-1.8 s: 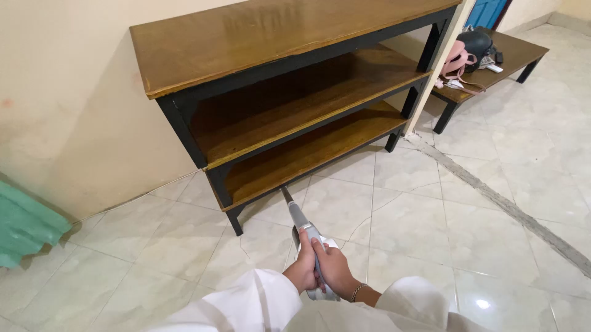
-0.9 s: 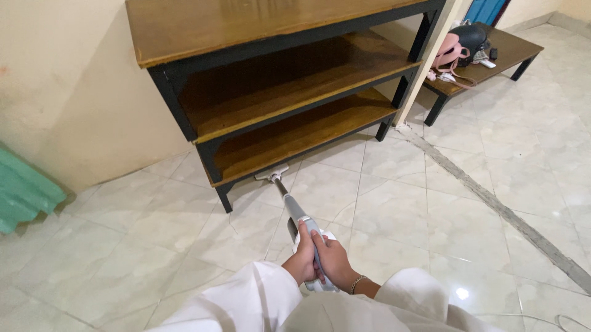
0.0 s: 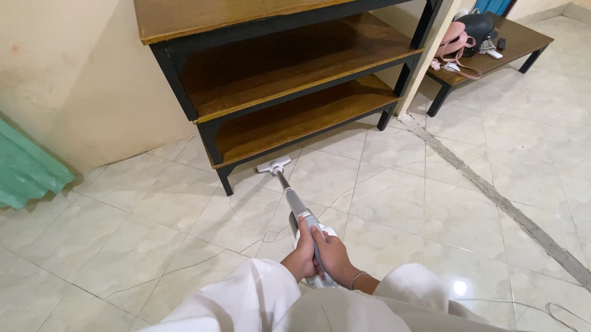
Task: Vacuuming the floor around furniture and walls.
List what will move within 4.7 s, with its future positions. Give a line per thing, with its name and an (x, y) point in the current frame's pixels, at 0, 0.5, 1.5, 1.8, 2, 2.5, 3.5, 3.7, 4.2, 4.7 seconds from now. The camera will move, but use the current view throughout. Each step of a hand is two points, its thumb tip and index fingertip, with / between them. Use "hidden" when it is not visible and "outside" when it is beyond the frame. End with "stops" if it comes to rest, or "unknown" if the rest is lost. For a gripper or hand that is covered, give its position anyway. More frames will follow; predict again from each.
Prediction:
grey and white stick vacuum cleaner: (297, 207) (281, 190) (289, 189) (314, 197) (327, 200) (327, 194) (291, 164) (289, 165) (282, 164) (288, 164)
left hand: (300, 216)/(328, 236) (284, 200)/(310, 221) (295, 199)/(321, 220) (318, 207)/(345, 229) (330, 211)/(357, 235) (327, 204)/(352, 228) (291, 175)/(311, 201) (287, 173)/(306, 199) (276, 172)/(297, 195) (279, 171)/(299, 193)
right hand: (314, 227)/(315, 255) (295, 209)/(295, 236) (307, 209)/(303, 233) (333, 221)/(328, 247) (347, 227)/(341, 253) (341, 219)/(336, 245) (293, 184)/(287, 206) (288, 182)/(283, 204) (278, 178)/(273, 202) (285, 179)/(281, 202)

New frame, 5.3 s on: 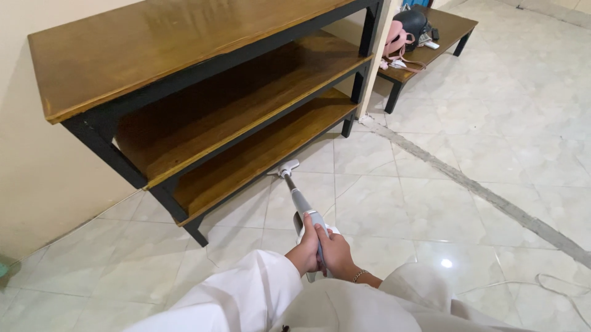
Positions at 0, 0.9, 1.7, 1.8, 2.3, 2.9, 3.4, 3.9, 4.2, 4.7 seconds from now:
grey and white stick vacuum cleaner: (302, 205) (343, 225) (327, 204) (321, 197) (307, 186) (329, 189) (351, 213) (355, 216) (345, 206) (326, 174)
left hand: (306, 212)/(330, 233) (345, 233)/(375, 249) (332, 214)/(360, 230) (326, 208)/(353, 224) (308, 198)/(335, 215) (333, 200)/(361, 216) (355, 222)/(383, 241) (353, 225)/(381, 245) (343, 221)/(371, 237) (326, 189)/(350, 211)
right hand: (319, 225)/(318, 248) (370, 247)/(374, 273) (351, 224)/(351, 245) (345, 216)/(347, 228) (323, 205)/(327, 216) (355, 210)/(352, 228) (378, 238)/(376, 259) (376, 241)/(372, 263) (365, 234)/(370, 239) (340, 199)/(338, 218)

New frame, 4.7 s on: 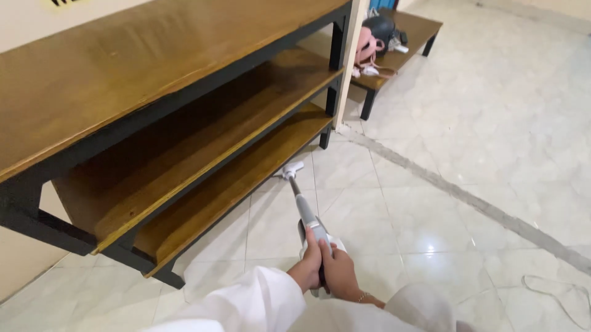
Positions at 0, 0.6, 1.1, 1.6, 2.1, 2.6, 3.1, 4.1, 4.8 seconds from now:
grey and white stick vacuum cleaner: (306, 211) (306, 208) (327, 215) (345, 224) (346, 216) (333, 190) (316, 189) (344, 174) (341, 195)
left hand: (308, 227)/(335, 248) (308, 219)/(334, 241) (333, 222)/(363, 240) (350, 231)/(381, 245) (348, 226)/(377, 242) (332, 200)/(360, 216) (312, 200)/(340, 215) (340, 188)/(368, 194) (334, 208)/(364, 215)
right hand: (323, 241)/(323, 260) (322, 231)/(321, 251) (354, 235)/(351, 255) (377, 245)/(377, 248) (372, 239)/(373, 243) (352, 209)/(355, 217) (329, 206)/(334, 225) (364, 187)/(370, 210) (361, 209)/(366, 231)

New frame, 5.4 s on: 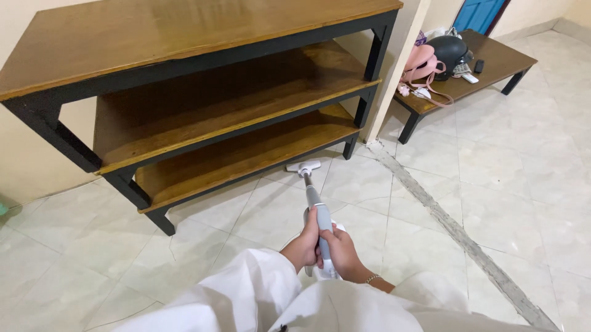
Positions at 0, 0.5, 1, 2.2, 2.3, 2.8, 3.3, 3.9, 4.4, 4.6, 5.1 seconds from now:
grey and white stick vacuum cleaner: (315, 201) (316, 202) (327, 182) (334, 196) (333, 197) (332, 192) (340, 172) (328, 179) (331, 197) (332, 202) (332, 193)
left hand: (313, 205)/(335, 227) (318, 197)/(338, 213) (324, 188)/(346, 208) (341, 197)/(363, 223) (347, 197)/(365, 224) (343, 194)/(360, 214) (343, 178)/(362, 199) (326, 189)/(349, 208) (336, 200)/(357, 226) (337, 201)/(354, 234) (334, 198)/(355, 223)
right hand: (323, 230)/(317, 237) (321, 223)/(315, 222) (337, 209)/(329, 189) (351, 216)/(346, 200) (353, 216)/(349, 199) (350, 210)/(348, 189) (352, 187)/(349, 172) (336, 202)/(333, 185) (342, 219)/(340, 200) (343, 222)/(341, 202) (342, 214)/(339, 197)

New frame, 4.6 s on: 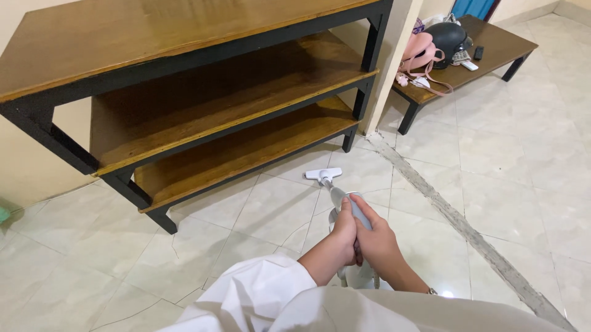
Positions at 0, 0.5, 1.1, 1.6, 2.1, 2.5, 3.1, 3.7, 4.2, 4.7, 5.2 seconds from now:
grey and white stick vacuum cleaner: (340, 197) (339, 188) (354, 163) (358, 165) (343, 179) (301, 201) (279, 214) (329, 196) (375, 180) (381, 175) (371, 172)
left hand: (344, 197)/(363, 230) (341, 194)/(364, 218) (350, 174)/(374, 192) (352, 179)/(374, 191) (335, 197)/(350, 201) (299, 219)/(317, 221) (286, 225)/(308, 224) (336, 200)/(359, 207) (375, 186)/(395, 196) (377, 187)/(398, 197) (363, 187)/(382, 197)
right hand: (352, 218)/(350, 197) (351, 210)/(347, 192) (366, 184)/(360, 167) (369, 188)/(362, 172) (353, 207)/(346, 189) (321, 236)/(308, 213) (308, 236)/(296, 220) (364, 211)/(353, 195) (406, 196)/(399, 180) (402, 198)/(395, 181) (386, 197)/(381, 179)

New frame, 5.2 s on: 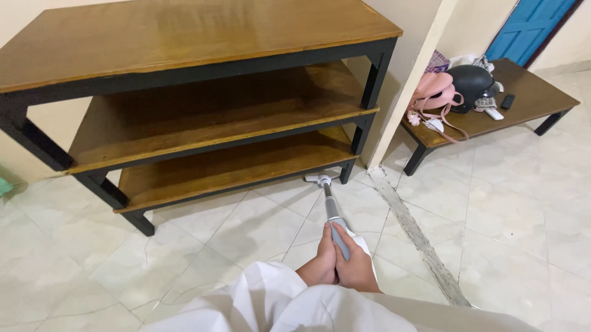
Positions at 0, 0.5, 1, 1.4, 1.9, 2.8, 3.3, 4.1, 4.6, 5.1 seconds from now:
grey and white stick vacuum cleaner: (332, 211) (327, 206) (328, 213) (329, 218) (329, 221) (329, 212) (329, 217) (326, 223) (323, 215) (321, 216)
left hand: (326, 225)/(347, 238) (316, 219)/(337, 228) (320, 228)/(340, 235) (321, 235)/(342, 241) (321, 239)/(344, 246) (317, 229)/(337, 234) (317, 236)/(338, 241) (315, 243)/(334, 244) (313, 238)/(333, 246) (309, 238)/(327, 247)
right hand: (334, 244)/(334, 222) (323, 238)/(323, 218) (330, 247)/(329, 227) (334, 255)/(331, 233) (332, 258)/(329, 238) (327, 246)/(327, 227) (329, 255)/(326, 234) (328, 261)/(325, 241) (322, 255)/(321, 233) (318, 256)/(317, 233)

